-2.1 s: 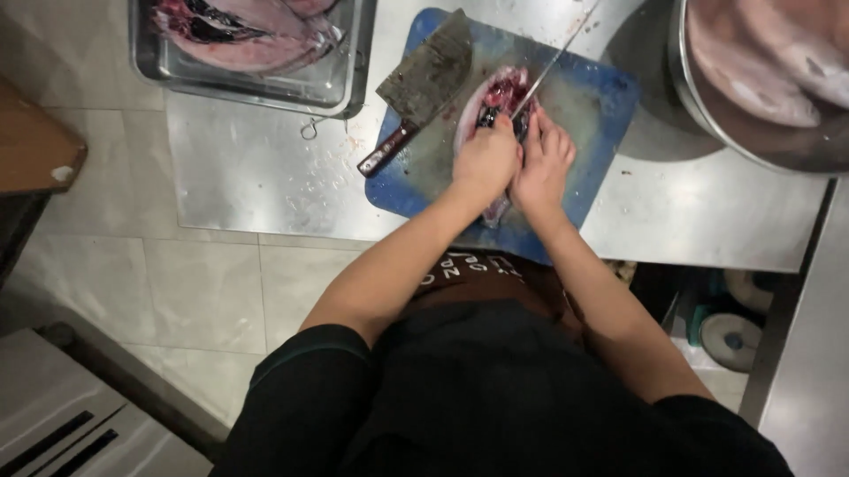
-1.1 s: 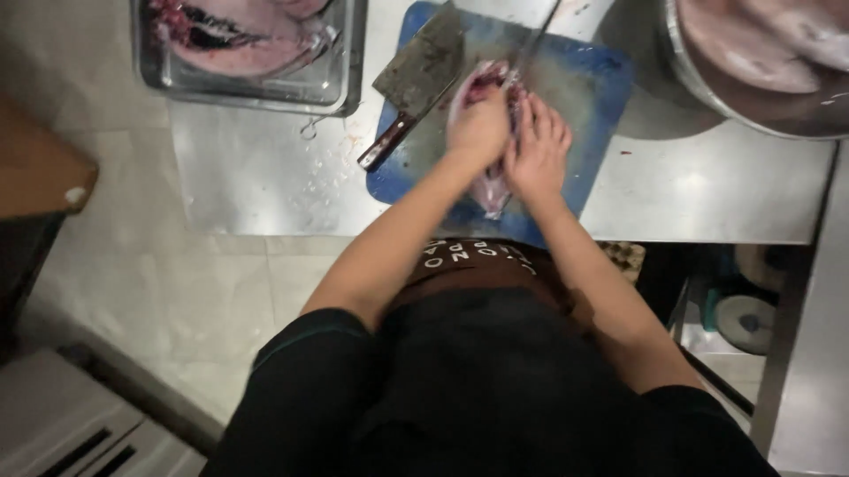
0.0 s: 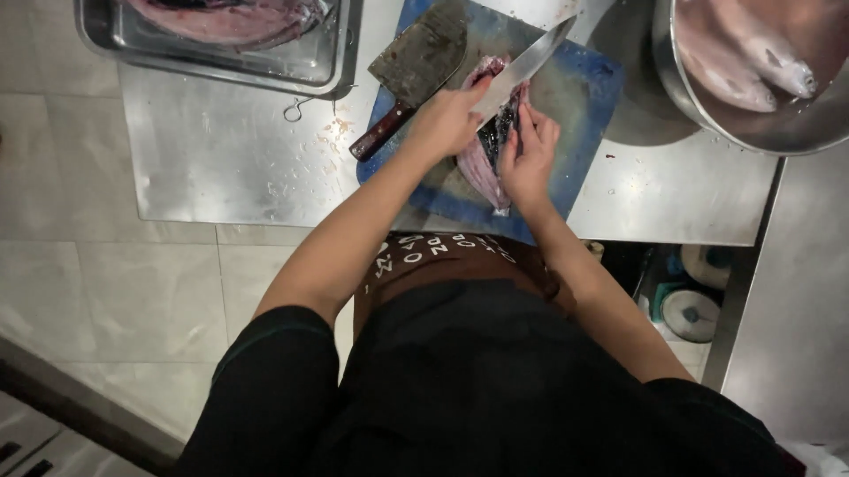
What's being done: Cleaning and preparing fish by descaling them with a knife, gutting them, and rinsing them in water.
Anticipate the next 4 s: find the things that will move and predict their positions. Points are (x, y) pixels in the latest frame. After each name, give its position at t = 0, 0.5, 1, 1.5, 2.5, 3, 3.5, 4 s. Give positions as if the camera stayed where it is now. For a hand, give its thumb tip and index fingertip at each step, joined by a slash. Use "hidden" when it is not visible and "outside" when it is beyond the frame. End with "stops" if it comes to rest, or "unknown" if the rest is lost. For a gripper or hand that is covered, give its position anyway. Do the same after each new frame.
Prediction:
yellow-handled knife: (499, 90) (470, 108) (467, 127) (484, 109) (464, 144) (472, 145) (481, 142) (476, 138)
butterflied fish: (492, 139) (482, 144) (489, 151) (492, 145) (485, 155) (486, 162) (494, 155) (492, 137)
left hand: (479, 118)/(489, 85) (446, 130)/(461, 94) (449, 171)/(451, 139) (464, 139)/(471, 100) (450, 174)/(455, 139) (457, 169)/(461, 130) (474, 162)/(477, 121) (477, 176)/(472, 137)
right hand: (514, 130)/(521, 103) (509, 132)/(513, 105) (514, 141)/(517, 126) (518, 141)/(516, 120) (515, 140)/(515, 132) (516, 141)/(515, 139) (518, 168)/(527, 139) (534, 146)/(523, 122)

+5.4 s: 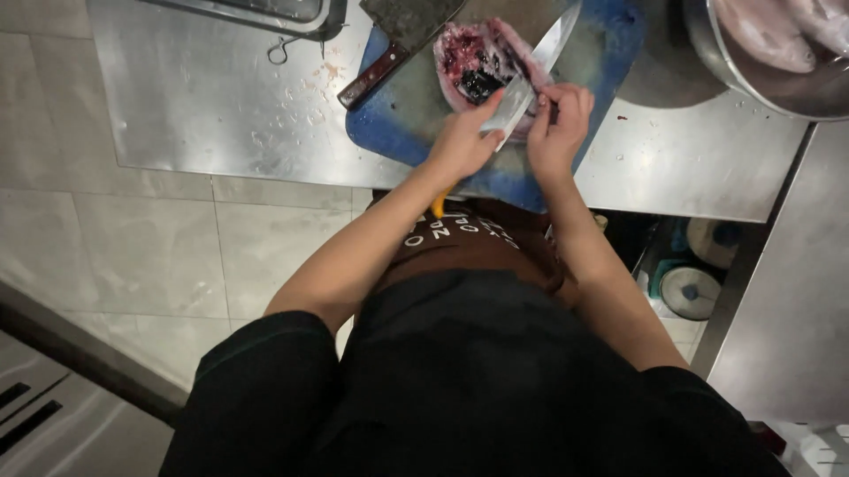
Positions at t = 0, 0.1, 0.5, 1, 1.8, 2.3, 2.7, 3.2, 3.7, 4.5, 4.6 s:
yellow-handled knife: (511, 109) (513, 110) (506, 112) (518, 117) (524, 118) (535, 114) (528, 130) (523, 130) (538, 110) (535, 129) (530, 134)
butterflied fish: (488, 80) (488, 82) (495, 81) (496, 81) (501, 85) (504, 74) (500, 88) (503, 84) (510, 72) (505, 80) (505, 81)
fish backbone strip: (523, 56) (524, 60) (534, 65) (540, 59) (557, 71) (564, 71) (558, 79) (583, 82) (592, 76) (579, 83) (581, 82)
left hand: (500, 137)/(499, 91) (503, 135)/(503, 88) (484, 148)/(491, 111) (500, 150)/(503, 117) (496, 141)/(523, 107) (527, 124)/(541, 90) (515, 150)/(520, 108) (502, 155)/(512, 117) (508, 122)/(540, 94) (521, 145)/(537, 106) (516, 152)/(527, 114)
right hand: (550, 99)/(543, 100) (550, 100)/(543, 99) (550, 121)/(553, 111) (555, 120)/(557, 115) (560, 138)/(564, 127) (562, 133)/(565, 125) (562, 132)/(566, 125) (567, 138)/(567, 126) (569, 139)/(567, 128) (572, 139)/(566, 135) (571, 139)/(567, 136)

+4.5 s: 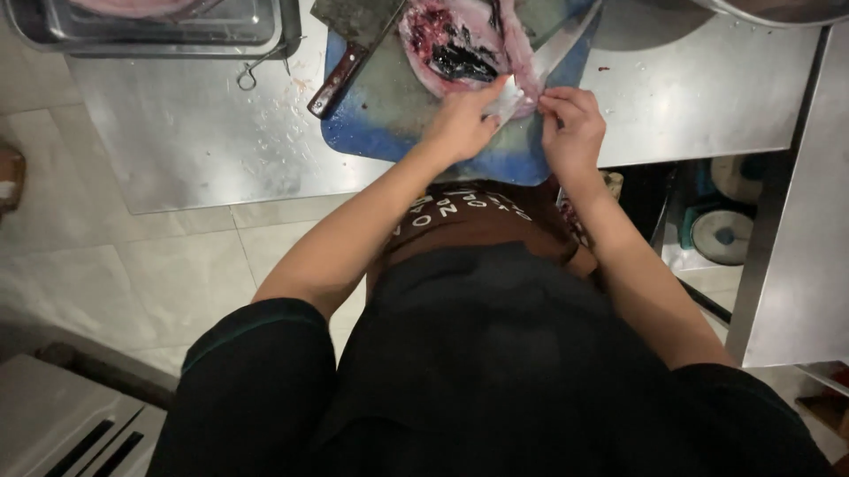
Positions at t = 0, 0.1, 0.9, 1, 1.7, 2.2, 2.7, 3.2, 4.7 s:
yellow-handled knife: (507, 99) (502, 105) (507, 105) (520, 98) (540, 82) (538, 94) (518, 47) (406, 41) (368, 58)
butterflied fish: (464, 56) (465, 57) (465, 57) (464, 59) (463, 65) (476, 66) stops
fish backbone strip: (516, 45) (519, 43) (524, 23) (526, 24) (534, 18) (534, 18) (534, 18) (525, 3) hidden
left hand: (495, 119)/(504, 75) (492, 127)/(496, 85) (465, 154)/(467, 140) (482, 141)/(486, 128) (519, 109)/(517, 97) (516, 120)/(518, 115) (487, 106)/(490, 90) (408, 107)/(394, 102) (367, 119)/(357, 110)
right hand: (546, 101)/(539, 99) (546, 102)/(540, 100) (544, 105)/(544, 99) (545, 105)/(544, 99) (542, 110)/(542, 105) outside outside (548, 38)/(544, 28) (504, 36)/outside

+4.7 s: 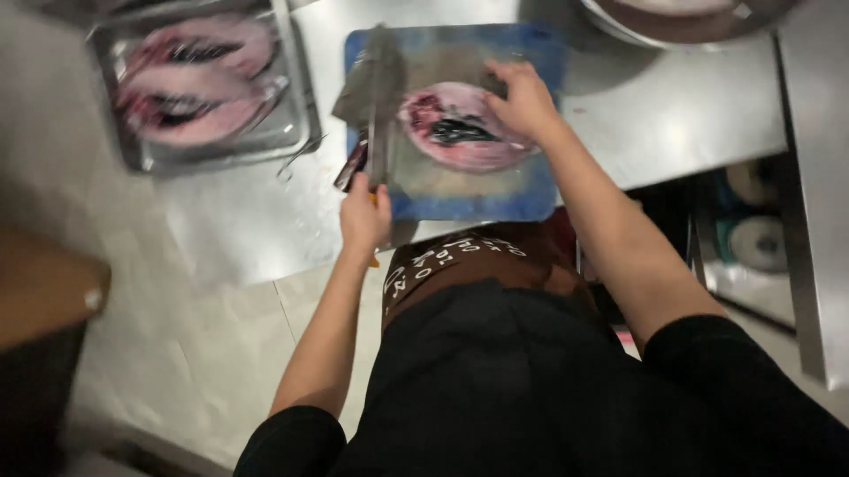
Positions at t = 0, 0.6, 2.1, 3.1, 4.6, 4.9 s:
yellow-handled knife: (377, 139) (333, 161) (470, 134) (415, 196) (477, 147) (398, 116)
butterflied fish: (464, 127) (425, 119) (447, 110) stops
small fish fin scrap: hidden hidden (478, 154) (487, 145) (657, 237) hidden
left hand: (381, 187)/(372, 181) (373, 195)/(366, 188) (450, 197)/(465, 147) (375, 241)/(391, 203) (443, 191)/(450, 150) (405, 168)/(393, 128)
right hand: (486, 102)/(482, 70) (462, 122)/(461, 115) (480, 143)/(483, 134) (497, 151)/(497, 139) (668, 235)/(678, 229) (589, 163)/(615, 131)

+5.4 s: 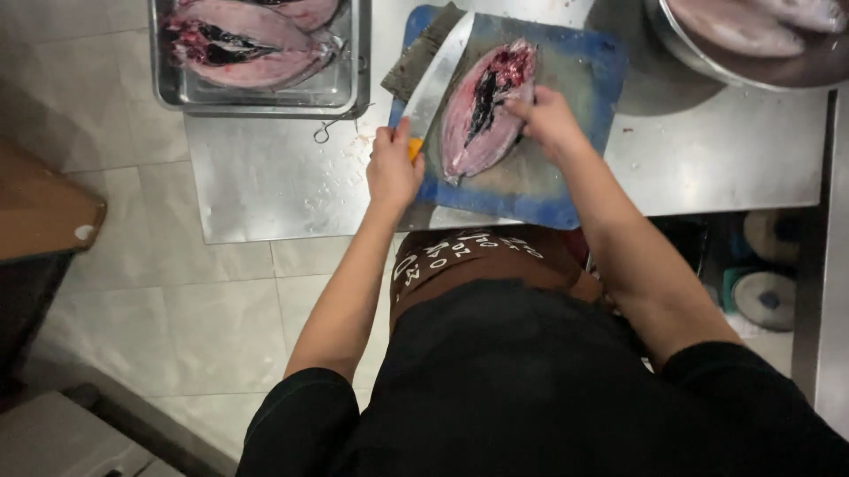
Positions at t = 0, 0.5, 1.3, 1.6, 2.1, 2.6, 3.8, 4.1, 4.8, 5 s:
yellow-handled knife: (426, 103) (446, 91) (446, 91) (453, 97) (455, 104) (528, 118) (565, 134) (572, 141) (461, 106) (459, 109)
butterflied fish: (487, 109) (520, 93) (549, 100) (541, 130) (529, 128) (530, 128) (538, 130) (538, 130) (535, 129) (541, 123)
left hand: (420, 155)/(407, 120) (479, 94)/(477, 85) (528, 120)/(523, 109) (456, 143)/(443, 127) (456, 164)/(442, 144) (504, 167)/(500, 149) (528, 188)/(532, 163) (536, 190)/(541, 166) (450, 160)/(438, 133) (454, 153)/(440, 137)
right hand: (507, 104)/(510, 97) (564, 76)/(551, 77) (579, 105)/(575, 94) (577, 91)/(584, 60) (531, 154)/(570, 109) (531, 157)/(572, 110) (574, 179)/(621, 145) (578, 181)/(615, 146) (596, 159)/(602, 162) (614, 130)/(613, 129)

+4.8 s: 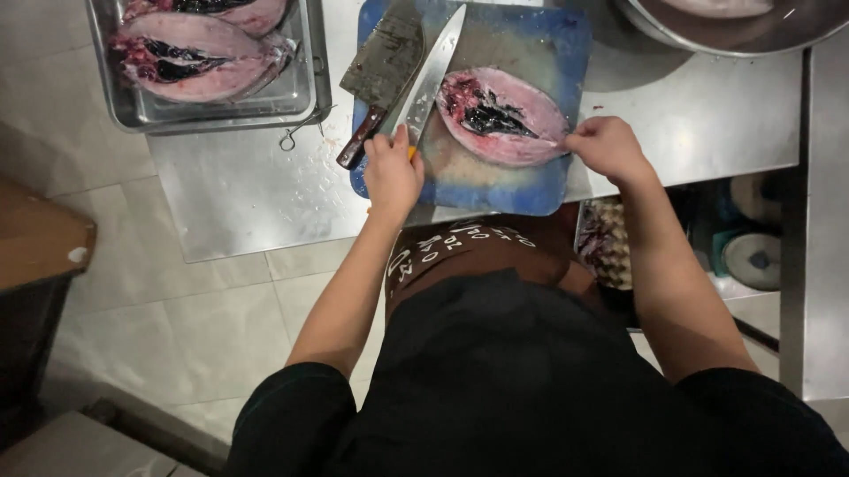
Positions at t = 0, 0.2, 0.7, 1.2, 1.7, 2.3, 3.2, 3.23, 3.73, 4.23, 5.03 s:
yellow-handled knife: (419, 103) (418, 106) (404, 114) (404, 114) (404, 114) (413, 106) (425, 106) stops
butterflied fish: (501, 117) (503, 112) (537, 73) (327, 90) outside outside stops
left hand: (417, 157)/(402, 131) (421, 150)/(404, 135) (419, 73)/(473, 77) (323, 72)/(325, 63) (129, 1)/(129, 2) (396, 124)/(398, 120) outside outside outside outside outside
right hand: (565, 143)/(572, 144) (575, 114)/(575, 113) (629, 47)/(602, 33) (563, 131)/(549, 131) (566, 131)/(560, 129) outside outside outside outside outside outside

